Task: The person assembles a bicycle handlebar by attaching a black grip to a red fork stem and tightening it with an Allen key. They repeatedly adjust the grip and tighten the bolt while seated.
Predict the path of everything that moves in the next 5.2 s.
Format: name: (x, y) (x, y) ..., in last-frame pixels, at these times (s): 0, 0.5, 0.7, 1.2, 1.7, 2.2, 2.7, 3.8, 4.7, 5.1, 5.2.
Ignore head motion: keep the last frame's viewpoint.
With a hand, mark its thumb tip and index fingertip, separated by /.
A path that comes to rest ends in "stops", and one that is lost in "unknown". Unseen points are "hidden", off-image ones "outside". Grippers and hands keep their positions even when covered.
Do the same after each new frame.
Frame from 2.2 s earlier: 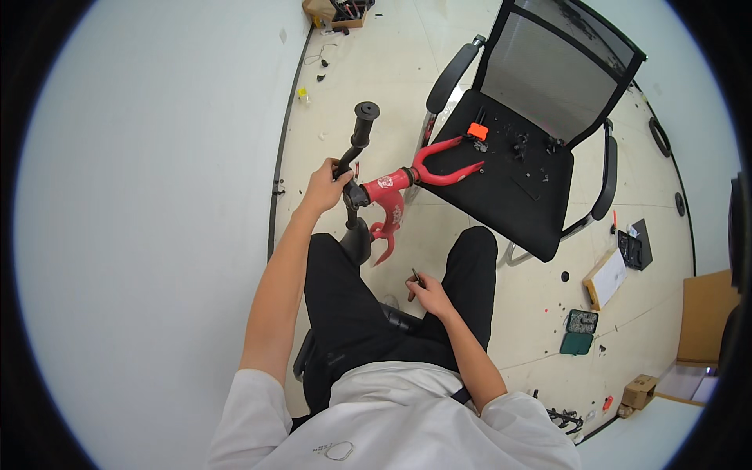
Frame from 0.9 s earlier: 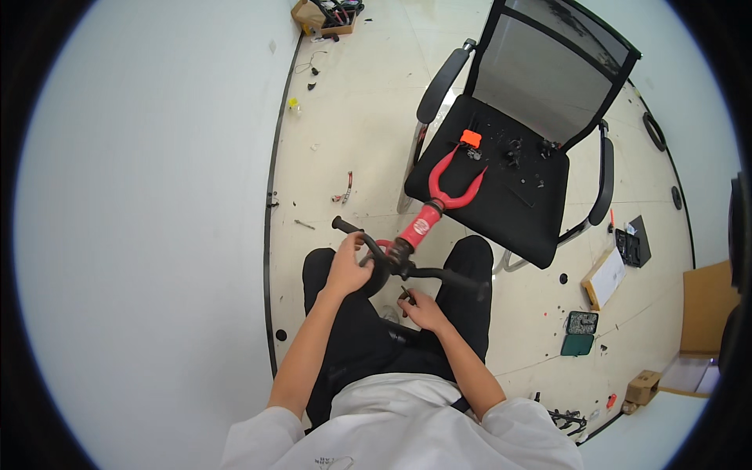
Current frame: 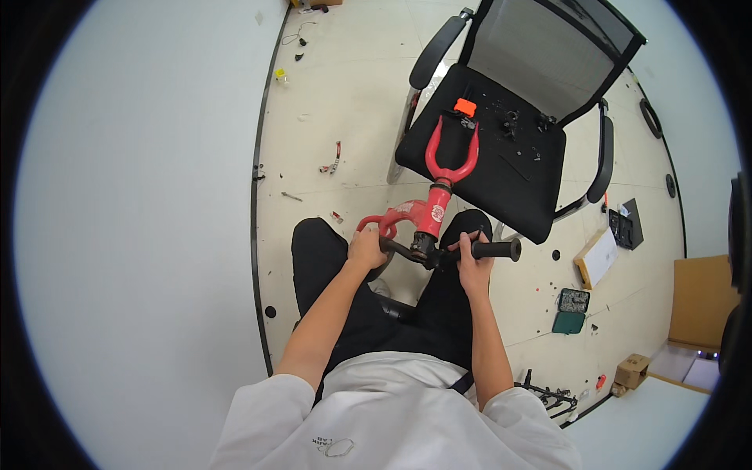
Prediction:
red bike frame with fork and black handlebar: (436, 210) (419, 208) (420, 210) (412, 218) (430, 217) (451, 218) (436, 220) (415, 205) (438, 216) (430, 219) (429, 219)
black Allen key: (429, 241) (453, 219) (451, 218) (463, 218) (475, 219) hidden hidden hidden hidden (508, 174) (508, 174)
left hand: (387, 254)/(376, 240) (391, 259)/(380, 244) (397, 261)/(387, 247) (415, 264)/(414, 247) (422, 263)/(410, 252) (425, 269)/(413, 256) (425, 272)/(423, 263) (467, 265)/(460, 265) (425, 297)/(428, 287) (398, 252)/(384, 241) (398, 251)/(383, 244)
right hand: (462, 234)/(461, 244) (436, 226)/(442, 236) (434, 227)/(442, 236) (424, 236)/(432, 239) (456, 229)/(467, 237) (479, 231)/(487, 245) (454, 234)/(461, 241) (376, 234)/(380, 231) (514, 203)/(515, 202) (511, 173)/(515, 166) (513, 174)/(517, 169)

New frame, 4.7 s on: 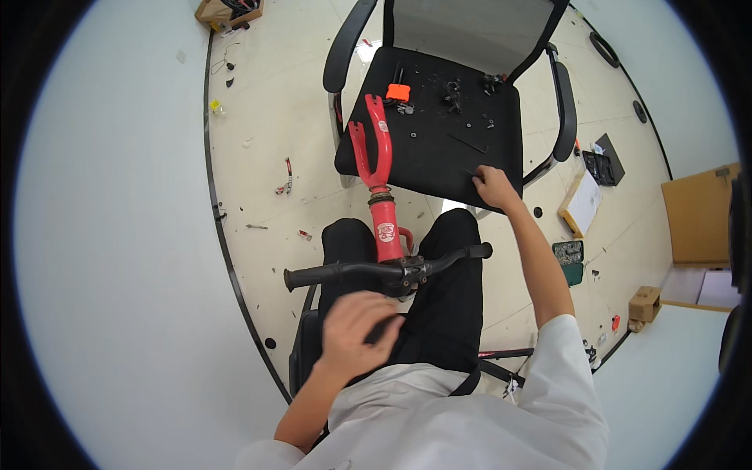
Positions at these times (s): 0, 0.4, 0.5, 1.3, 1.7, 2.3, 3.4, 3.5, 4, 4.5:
red bike frame with fork and black handlebar: (385, 230) (381, 231) (381, 231) (395, 263) (424, 309) (410, 267) (424, 284) stops
black Allen key: (469, 143) (460, 141) (458, 140) (457, 340) (481, 360) (458, 356) (458, 336) (459, 342) stops
left hand: (394, 318)/(393, 309) (358, 274)/(341, 266) (358, 273)/(342, 269) (384, 309)/(352, 301) (398, 327)/(372, 313) (384, 290)/(364, 287) (436, 327)/(430, 306) (440, 331)/(436, 311) stops
right hand: (475, 178)/(477, 176) (466, 146)/(468, 137) (468, 147)/(471, 140) (468, 294)/(474, 265) (469, 318)/(473, 308) (452, 312)/(451, 304) (455, 297)/(457, 289) (456, 300)/(458, 292) (460, 304)/(461, 296) (457, 308)/(458, 300)

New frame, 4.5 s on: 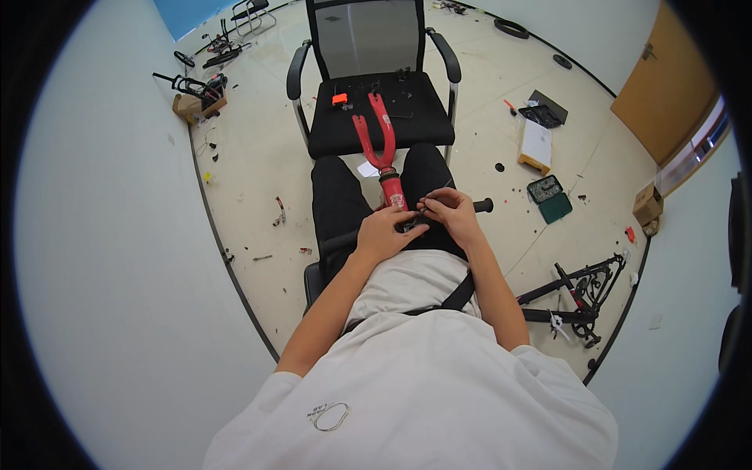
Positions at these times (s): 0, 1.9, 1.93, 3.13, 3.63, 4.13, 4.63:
red bike frame with fork and black handlebar: (394, 195) (394, 197) (393, 196) (393, 195) (394, 194) (383, 182) (375, 174)
black Allen key: (432, 200) (422, 214) (422, 213) hidden hidden hidden hidden
left hand: (424, 229)/(414, 213) (425, 238)/(408, 223) (426, 241)/(407, 224) (376, 247)/(372, 234) (364, 241)/(370, 232) (361, 231)/(360, 224) (355, 223)/(356, 215)
right hand: (429, 200)/(427, 195) (427, 176)/(434, 184) (424, 174)/(434, 184) (367, 228)/(378, 222) (371, 241)/(377, 228) (364, 218)/(384, 204) (344, 210)/(359, 200)

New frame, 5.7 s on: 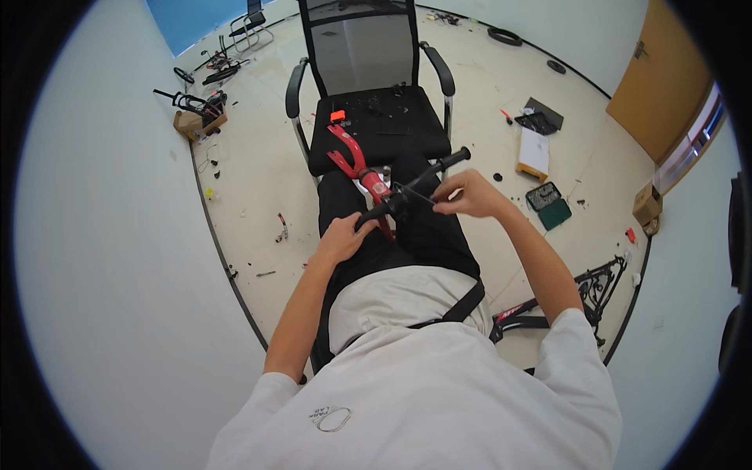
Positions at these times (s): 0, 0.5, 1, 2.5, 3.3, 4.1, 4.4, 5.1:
red bike frame with fork and black handlebar: (375, 187) (377, 189) (370, 180) (377, 182) (387, 192) (394, 205) (392, 190) (389, 197)
black Allen key: (416, 194) (401, 167) hidden hidden (426, 204) (383, 203) (385, 197) (389, 186)
left hand: (376, 221)/(361, 225) (376, 225)/(362, 228) (377, 229)/(366, 227) (381, 232)/(369, 230) (386, 233)/(372, 234) (385, 240)/(369, 238) (387, 237)/(374, 231) (386, 237)/(371, 238)
right hand: (438, 208)/(435, 199) (416, 147)/(418, 148) (356, 206)/(355, 205) (360, 211)/(349, 205) (459, 226)/(442, 217) (364, 209)/(367, 188) (390, 253)/(377, 221) (381, 185)/(364, 160)

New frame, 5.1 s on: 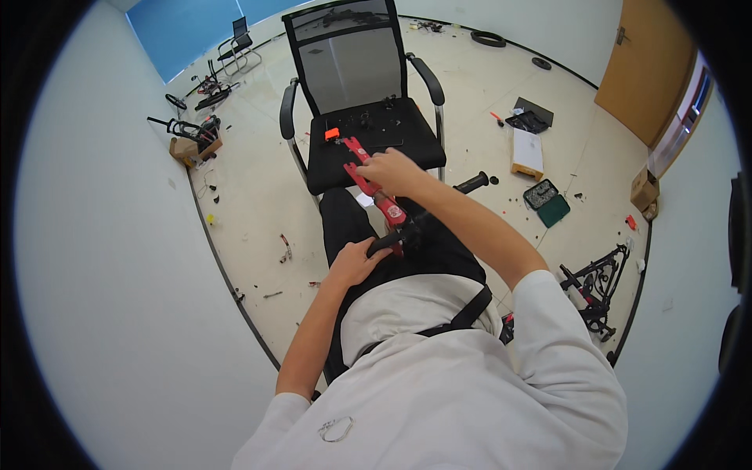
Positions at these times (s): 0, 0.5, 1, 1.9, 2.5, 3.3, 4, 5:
black Allen key: (389, 200) (392, 201) (396, 203) (409, 202) (417, 201) (382, 214) hidden (435, 207)
right hand: (381, 200)/(362, 176) (435, 256)/(392, 207) (387, 194)/(362, 164) (374, 224)/(345, 181) (411, 169)/(399, 140) (410, 222)/(400, 218) (408, 259)/(410, 245) (448, 211)/(447, 206)

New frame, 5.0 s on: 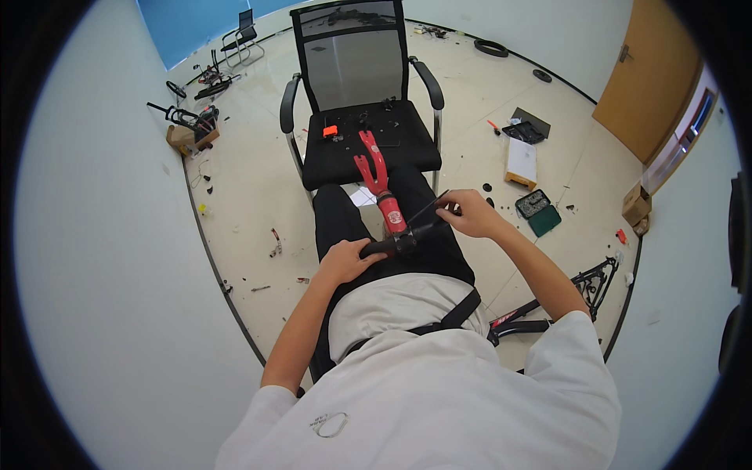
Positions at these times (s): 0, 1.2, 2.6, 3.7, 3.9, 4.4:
black Allen key: (427, 208) (396, 189) hidden (439, 220) (425, 207) hidden
right hand: (439, 213)/(439, 207) (410, 220)/(408, 215) (419, 246)/(423, 244) (461, 213)/(460, 216) (437, 196)/(437, 199) (392, 264)/(398, 258)

